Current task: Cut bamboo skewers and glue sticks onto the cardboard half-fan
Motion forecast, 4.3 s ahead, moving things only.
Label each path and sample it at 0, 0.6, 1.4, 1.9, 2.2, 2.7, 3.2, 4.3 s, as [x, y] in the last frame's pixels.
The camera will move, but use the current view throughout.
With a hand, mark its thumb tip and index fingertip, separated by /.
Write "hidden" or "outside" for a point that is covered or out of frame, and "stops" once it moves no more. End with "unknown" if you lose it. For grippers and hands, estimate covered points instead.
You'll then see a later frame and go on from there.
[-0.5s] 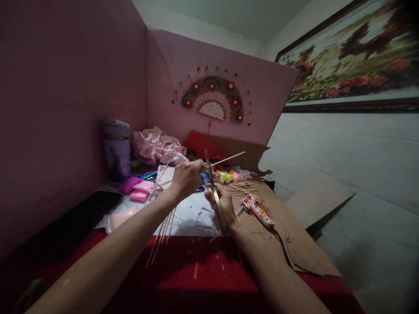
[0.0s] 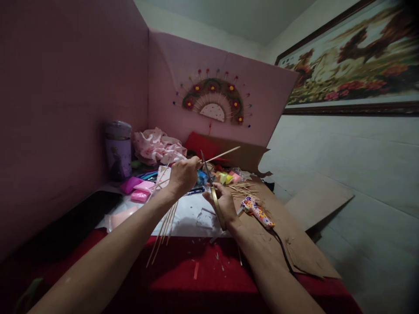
gold-handled scissors: [213, 188] [203, 197] [208, 204] stops
bamboo skewer: [203, 162] [186, 156] [212, 179] [212, 181] [213, 183] [211, 187] [206, 172] [189, 152]
left hand: [198, 162]/[196, 166] [186, 156]/[187, 160] [206, 178]/[201, 184] [210, 183]/[204, 186] [210, 183]/[205, 188] [208, 186]/[204, 190] [209, 175]/[201, 180] [198, 147]/[197, 154]
right hand: [202, 192]/[206, 188] [211, 204]/[207, 198] [220, 183]/[217, 174] [217, 184]/[216, 184] [216, 185]/[217, 186] [217, 189]/[215, 194] [217, 184]/[215, 189] [213, 185]/[207, 186]

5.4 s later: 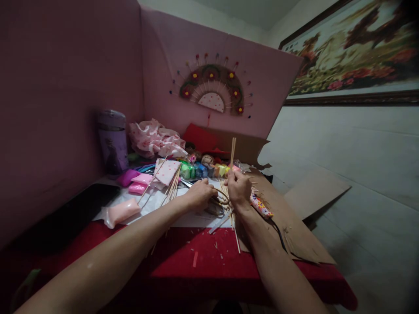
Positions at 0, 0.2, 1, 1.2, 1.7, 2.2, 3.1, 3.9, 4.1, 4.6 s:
gold-handled scissors: [209, 200] [209, 202] [197, 207] [196, 202] [196, 202] [196, 202] [192, 200] [198, 194] [206, 190] hidden
bamboo skewer: [232, 166] [220, 180] [222, 185] [217, 178] hidden hidden hidden hidden hidden hidden
short bamboo stick: hidden hidden hidden hidden [202, 170] [177, 178] [177, 173] [185, 149] [180, 146] [198, 165]
bamboo skewer: [153, 179] [153, 179] [153, 179] [153, 179] [153, 179] hidden hidden [187, 154] [182, 145] [200, 149]
left hand: [207, 199]/[215, 200] [204, 203]/[213, 204] [199, 198]/[206, 203] [208, 187]/[212, 191] [206, 166]/[205, 172] [179, 180]/[176, 177] [175, 179]/[172, 179] [193, 153]/[190, 152] [190, 149]/[187, 149] [203, 166]/[199, 166]
right hand: [229, 171]/[224, 177] [222, 183]/[220, 187] [225, 188]/[225, 190] [218, 179]/[218, 186] [206, 181]/[207, 188] [205, 183]/[206, 191] [196, 195]/[200, 199] [202, 200]/[203, 192] [200, 196]/[205, 190] unknown

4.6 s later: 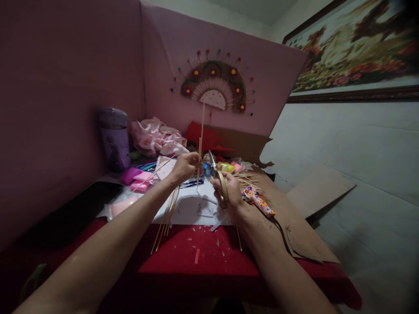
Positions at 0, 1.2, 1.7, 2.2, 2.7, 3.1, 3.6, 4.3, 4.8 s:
gold-handled scissors: hidden [227, 172] [226, 172] [224, 174] [225, 172] [226, 170] [224, 170] [218, 172] [235, 170]
short bamboo stick: [199, 163] [200, 168] [203, 168] [204, 167] [205, 169] [210, 173] [210, 173] [210, 183] [212, 176]
bamboo skewer: [201, 147] [202, 147] [208, 146] [209, 147] [212, 148] [219, 151] [218, 152] [228, 154] [223, 154]
left hand: [204, 164]/[201, 164] [208, 174]/[201, 175] [210, 175]/[204, 175] [211, 174]/[205, 174] [208, 179]/[205, 179] [212, 185]/[209, 183] [210, 186]/[209, 184] [204, 189]/[211, 187] [213, 185]/[210, 185]

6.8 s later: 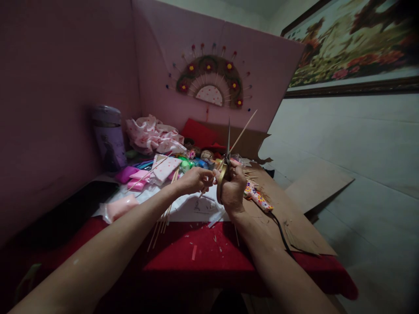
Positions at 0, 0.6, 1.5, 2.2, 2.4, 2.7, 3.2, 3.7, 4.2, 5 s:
gold-handled scissors: [227, 164] [227, 162] [226, 162] [229, 163] [228, 163] [227, 163] [226, 163] [223, 164] [208, 168] [211, 168]
short bamboo stick: [212, 176] [213, 175] [213, 175] [209, 165] [207, 169] [204, 170] stops
bamboo skewer: [229, 153] [230, 153] [230, 152] [217, 137] [216, 144] [212, 146] [209, 145] [210, 146] [214, 146] [214, 142]
left hand: [213, 185]/[211, 187] [210, 186]/[211, 189] [208, 187]/[211, 189] [217, 173]/[211, 176] [214, 175]/[208, 178] [213, 176]/[205, 178] [212, 175]/[205, 177] [214, 176]/[205, 178] [207, 181]/[207, 179] [207, 181]/[206, 179]
right hand: [215, 170]/[223, 161] [215, 170]/[224, 161] [216, 171]/[225, 162] [217, 169]/[226, 161] [216, 170]/[225, 161] [216, 171]/[225, 161] [215, 171]/[223, 162] [214, 173]/[221, 163] [206, 180]/[208, 169] [208, 180]/[209, 168]

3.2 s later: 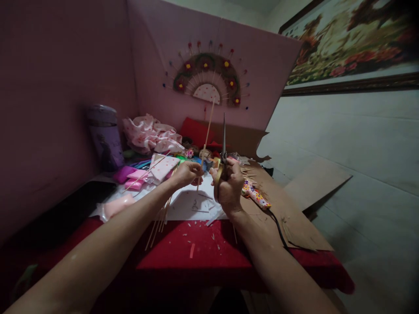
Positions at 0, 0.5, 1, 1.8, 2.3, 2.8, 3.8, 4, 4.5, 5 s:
gold-handled scissors: [223, 161] [220, 162] [205, 167] [208, 166] [216, 162] [220, 163] [221, 163] [221, 163] [218, 164] [212, 166]
short bamboo stick: [201, 168] [201, 169] [203, 170] [204, 171] [203, 169] [201, 169] [201, 164] [200, 162] [197, 158] [196, 156]
bamboo skewer: [206, 143] [207, 145] [211, 144] [211, 140] [209, 144] [207, 144] [201, 142] [199, 143] [192, 141] [191, 138]
left hand: [210, 173]/[202, 175] [211, 174]/[202, 176] [204, 180]/[205, 177] [204, 179]/[203, 177] [204, 181]/[202, 181] [203, 183]/[200, 184] [208, 179]/[201, 181] [210, 175]/[203, 180] [208, 169]/[203, 174] [207, 167]/[201, 172]
right hand: [212, 170]/[220, 160] [211, 171]/[217, 162] [203, 179]/[205, 167] [205, 178]/[206, 166] [207, 174]/[213, 162] [209, 171]/[217, 162] [210, 170]/[218, 163] [210, 170]/[218, 162] [206, 171]/[214, 163] [202, 176]/[209, 168]

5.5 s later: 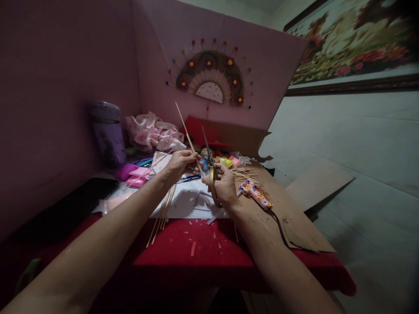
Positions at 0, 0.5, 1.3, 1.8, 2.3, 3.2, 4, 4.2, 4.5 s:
gold-handled scissors: [211, 166] [210, 166] [206, 170] [196, 175] [211, 166] [214, 166] [235, 160] stops
short bamboo stick: [195, 156] [196, 155] [198, 158] [203, 158] [190, 150] [194, 158] [207, 167] [208, 166] [199, 166]
bamboo skewer: [190, 141] [193, 141] [199, 138] [209, 137] [189, 125] [205, 134] [221, 147] [222, 144] [207, 141]
left hand: [202, 154]/[200, 159] [201, 155]/[201, 158] [206, 156]/[201, 161] [208, 162]/[203, 167] [198, 149]/[194, 156] [200, 151]/[195, 163] [211, 170]/[206, 177] [212, 161]/[208, 175] [204, 160]/[201, 173]
right hand: [202, 177]/[209, 168] [201, 178]/[207, 169] [203, 181]/[203, 170] [201, 184]/[197, 174] [202, 176]/[207, 167] [204, 173]/[213, 163] [217, 163]/[229, 155] [221, 160]/[231, 152] [220, 161]/[228, 154]

